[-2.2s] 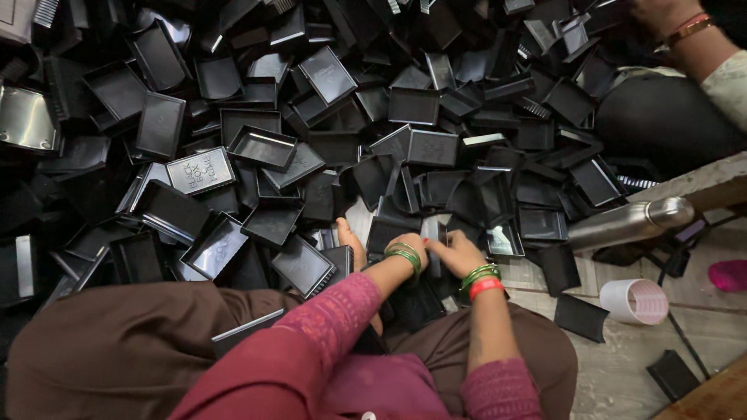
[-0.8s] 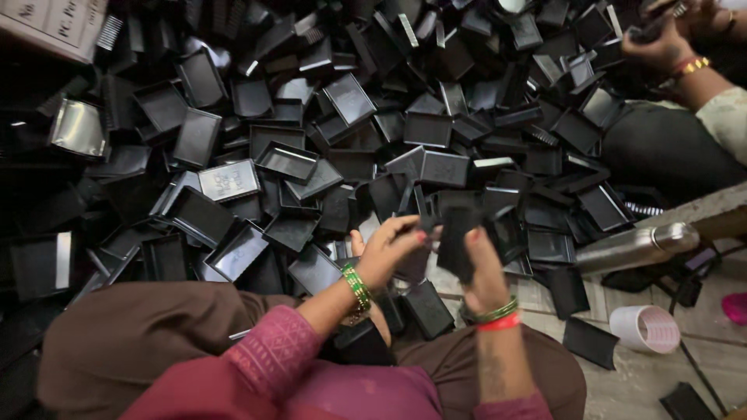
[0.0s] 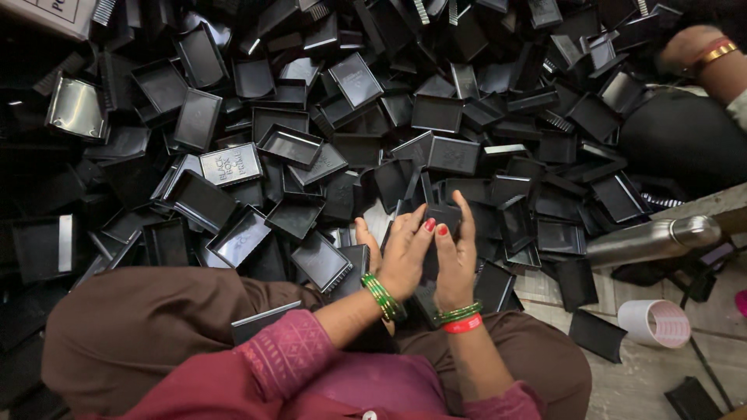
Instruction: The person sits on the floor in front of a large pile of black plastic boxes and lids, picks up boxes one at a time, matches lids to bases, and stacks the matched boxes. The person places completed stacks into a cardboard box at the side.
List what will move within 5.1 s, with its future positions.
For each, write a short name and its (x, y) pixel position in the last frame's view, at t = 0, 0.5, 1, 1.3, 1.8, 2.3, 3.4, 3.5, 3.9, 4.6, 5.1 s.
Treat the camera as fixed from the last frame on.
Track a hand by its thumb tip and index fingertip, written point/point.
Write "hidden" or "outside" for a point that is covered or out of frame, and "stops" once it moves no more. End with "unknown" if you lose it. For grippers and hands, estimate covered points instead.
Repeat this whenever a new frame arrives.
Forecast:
black plastic box lid: (439, 236) (435, 239) (389, 251) (362, 267) (365, 288) (369, 312) hidden hidden hidden hidden hidden
black ribbed box base: (427, 241) (428, 244) (387, 256) (362, 272) (365, 293) (369, 318) hidden hidden hidden hidden hidden
black plastic box: hidden hidden (434, 294) (418, 286) (408, 256) (311, 216) (389, 238) (392, 243) (401, 240) (452, 286) (444, 308)
left hand: (427, 226)/(426, 209) (439, 230)/(431, 215) (380, 254)/(370, 246) (349, 267)/(342, 248) (420, 237)/(418, 233) (293, 176)/(332, 201) (375, 220)/(380, 211) (380, 222)/(388, 213) (400, 231)/(397, 213) (429, 255)/(414, 247) (422, 239)/(409, 216)
right hand: (443, 228)/(458, 197) (464, 229)/(452, 197) (428, 267)/(439, 248) (423, 307)/(434, 255) (407, 269)/(426, 218) (381, 268)/(387, 235) (393, 234)/(400, 206) (395, 234)/(403, 206) (416, 231)/(408, 208) (443, 273)/(456, 254) (431, 324)/(439, 283)

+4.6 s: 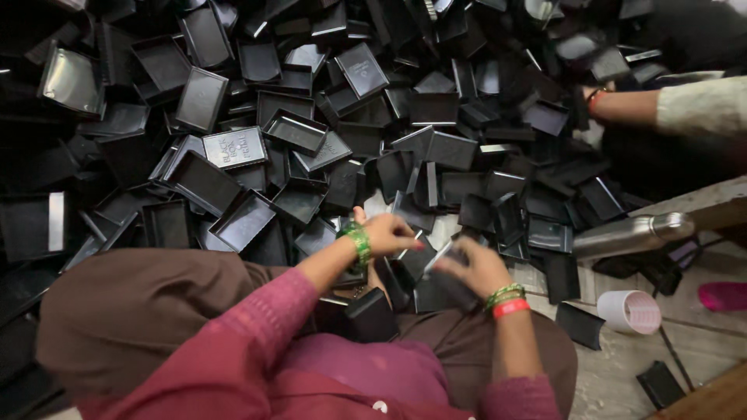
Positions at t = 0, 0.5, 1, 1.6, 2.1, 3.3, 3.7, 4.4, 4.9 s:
black plastic box: (446, 278) (436, 300) (442, 296) (405, 267) (409, 277) (389, 324) (406, 317) (398, 301) (402, 297)
stack of black plastic boxes: hidden hidden (339, 260) (346, 247) (359, 249) (302, 323) (277, 282) hidden hidden
left hand: (424, 247)/(409, 240) (417, 232)/(405, 209) (329, 257)/(334, 235) (341, 233)/(332, 246) (359, 238)/(342, 245) (287, 346)/(317, 316) (267, 297)/(279, 269) unknown
right hand: (437, 265)/(450, 248) (423, 315)/(429, 276) (434, 304)/(439, 269) (412, 248)/(399, 257) (411, 260)/(403, 259) (393, 336)/(354, 299) (405, 315)/(381, 294) (381, 187)/(366, 192) (379, 194)/(373, 194)

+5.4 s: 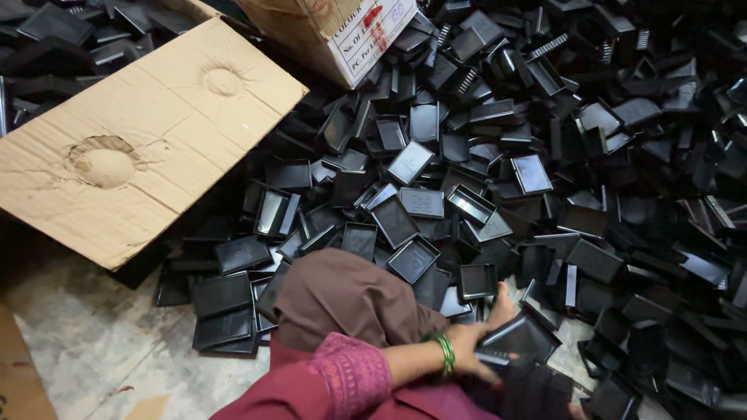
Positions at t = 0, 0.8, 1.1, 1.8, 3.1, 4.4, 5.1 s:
black plastic box: (535, 387) (358, 135) outside hidden hidden hidden hidden
black ribbed box base: hidden hidden hidden hidden (462, 253) (480, 294) (466, 291)
black plastic box lid: hidden hidden hidden hidden (538, 349) (496, 298) (475, 294)
left hand: (497, 384)/(493, 335) (379, 149)/(302, 58) outside (453, 271)/(443, 233) (457, 249)/(463, 256) (487, 285)/(484, 282) (459, 270)/(478, 281)
right hand: (553, 327)/(547, 314) (391, 155)/(371, 123) unknown

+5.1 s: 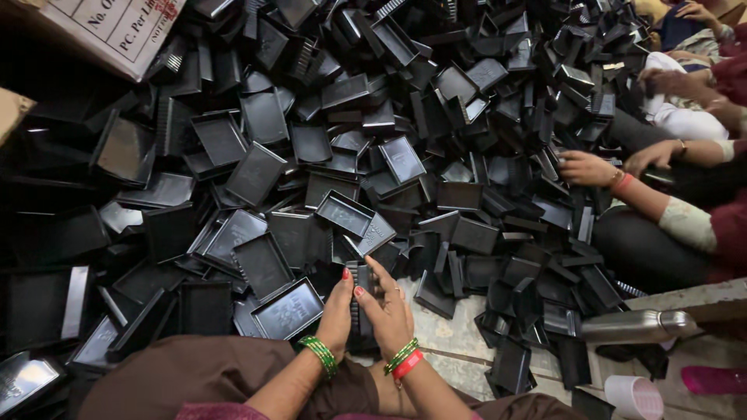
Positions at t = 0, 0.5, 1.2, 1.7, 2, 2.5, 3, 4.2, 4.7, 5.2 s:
black ribbed box base: (355, 303) (358, 298) (361, 293) (377, 307) (407, 329) (458, 379) (458, 379) hidden hidden hidden
black plastic box lid: (365, 303) (365, 301) (365, 293) (381, 307) (409, 329) (458, 376) (458, 376) hidden hidden hidden
black plastic box base: hidden hidden hidden hidden hidden (366, 295) (376, 297) (440, 306) (451, 302) (427, 329)
black plastic box lid: hidden hidden hidden hidden hidden hidden (460, 286) (458, 311) (463, 302) (431, 327)
left hand: (345, 275)/(369, 277) (351, 272)/(365, 282) (354, 283)/(361, 274) (386, 299)/(378, 291) (398, 319)/(387, 312) (357, 320)/(360, 305) (377, 312)/(374, 279) (440, 300)/(421, 272) (451, 314)/(436, 294) (423, 348)/(405, 341)
right hand: (358, 294)/(370, 260) (367, 281)/(370, 259) (366, 282)/(368, 258) (405, 275)/(397, 271) (427, 293)/(426, 294) (450, 302)/(466, 294) (470, 283)/(476, 261) (454, 295)/(435, 283) (470, 290)/(455, 278) (420, 329)/(434, 329)

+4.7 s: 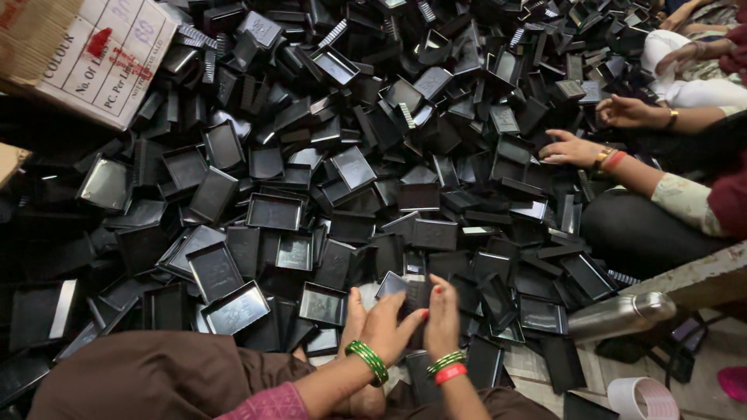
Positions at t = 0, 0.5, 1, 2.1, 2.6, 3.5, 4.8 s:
black plastic box base: (413, 301) (406, 335) (426, 379) (426, 379) (426, 379) hidden hidden
black plastic box lid: (418, 299) (407, 331) (426, 376) (426, 376) (426, 376) hidden hidden
black plastic box lid: hidden hidden (462, 294) (515, 280) (460, 296) (429, 304) (413, 333)
black ribbed box base: hidden hidden hidden (432, 230) (419, 263) (420, 300) (409, 335)
left hand: (422, 315)/(410, 298) (406, 356)/(390, 350) (391, 296)/(382, 285) (434, 240)/(452, 214) (428, 276)/(410, 245) (421, 311)/(410, 284) (417, 356)/(397, 348)
right hand: (439, 289)/(428, 280) (408, 338)/(425, 339) (453, 305)/(468, 290) (526, 295)/(522, 277) (472, 279)/(460, 269) (439, 287)/(426, 277) (434, 301)/(432, 303)

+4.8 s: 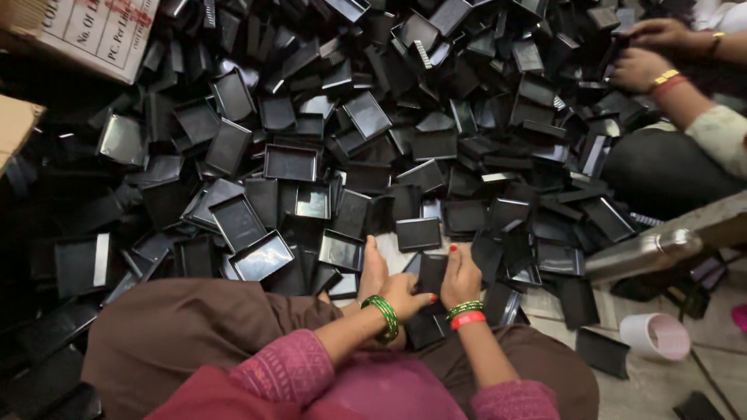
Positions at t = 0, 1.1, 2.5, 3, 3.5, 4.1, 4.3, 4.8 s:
black plastic box lid: (432, 278) (441, 312) (433, 312) (433, 312) hidden hidden hidden hidden
black ribbed box base: (428, 280) (442, 315) (431, 315) (431, 315) hidden hidden hidden hidden
black ribbed box base: (418, 233) (418, 233) (414, 235) (388, 250) (414, 256) (428, 256) (427, 253) (413, 252)
black plastic box lid: hidden hidden (507, 220) (421, 255) (430, 253) (436, 258) (432, 254) (415, 251)
left hand: (435, 300)/(415, 294) (448, 285)/(440, 298) (407, 227)/(405, 226) (404, 232)/(404, 226) (414, 236)/(418, 220) (429, 252)/(414, 229) (429, 253)/(415, 231) (411, 232)/(398, 241)
right hand: (452, 249)/(449, 251) (436, 286)/(463, 284) (501, 230)/(508, 230) (447, 239)/(430, 237) (425, 243)/(423, 231) (451, 241)/(429, 233) (448, 240)/(433, 226) (444, 236)/(423, 233)

